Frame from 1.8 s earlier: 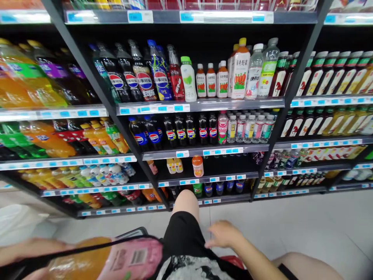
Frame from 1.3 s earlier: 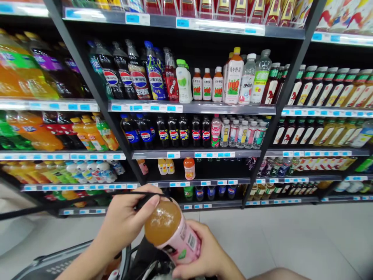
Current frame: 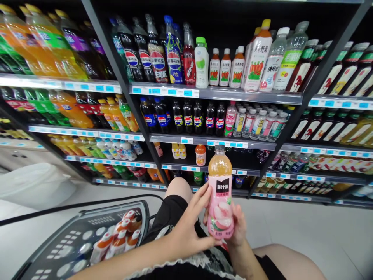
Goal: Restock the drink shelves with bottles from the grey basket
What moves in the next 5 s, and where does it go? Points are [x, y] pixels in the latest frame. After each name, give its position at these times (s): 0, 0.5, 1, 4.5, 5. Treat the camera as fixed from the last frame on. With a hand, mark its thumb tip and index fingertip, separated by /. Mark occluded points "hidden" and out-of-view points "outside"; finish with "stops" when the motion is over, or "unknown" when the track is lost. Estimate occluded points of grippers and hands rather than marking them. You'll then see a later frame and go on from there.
left hand: [219, 244]/[208, 189] [218, 257]/[210, 194] [219, 237]/[208, 189] [212, 204]/[214, 191] [210, 203]/[212, 190]
right hand: [236, 204]/[212, 200] [249, 217]/[220, 197] [216, 211]/[228, 186] unknown

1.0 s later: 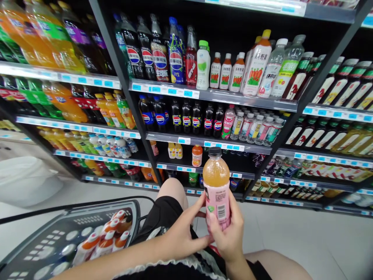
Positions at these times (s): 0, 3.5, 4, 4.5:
pink-label peach juice bottle: [217, 191] [211, 199] [210, 198] [209, 196]
left hand: [211, 238]/[204, 189] [207, 205]/[209, 192] [205, 204]/[207, 191] [197, 199]/[204, 189]

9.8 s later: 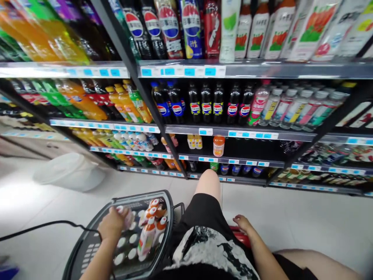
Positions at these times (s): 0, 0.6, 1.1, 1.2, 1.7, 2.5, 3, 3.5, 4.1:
white-label carrot juice bottle: [124, 217] [229, 183] [263, 207] [261, 206] [241, 220] [271, 171] [298, 166] [321, 184] [351, 190]
left hand: [127, 207]/[118, 214] [216, 166]/[211, 171] [269, 175]/[257, 180] [268, 178]/[258, 183] [241, 198]/[236, 200] [196, 211]/[195, 197] [199, 207]/[199, 195] unknown

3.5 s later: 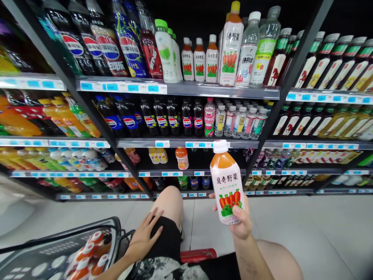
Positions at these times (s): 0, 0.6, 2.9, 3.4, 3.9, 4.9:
white-label carrot juice bottle: [227, 184] [243, 186] hidden hidden hidden [247, 189]
right hand: [233, 208]/[226, 185] [250, 215]/[242, 185] unknown

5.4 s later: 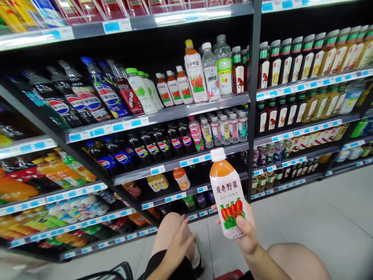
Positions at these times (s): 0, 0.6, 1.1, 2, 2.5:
white-label carrot juice bottle: [228, 194] [211, 174] [196, 132] [181, 86] [182, 89]
left hand: [190, 233]/[188, 218] [222, 178]/[211, 164] unknown
right hand: [236, 217]/[229, 195] [221, 190]/[236, 173] [242, 177]/[256, 168] [247, 178]/[259, 170] [246, 179]/[252, 171]

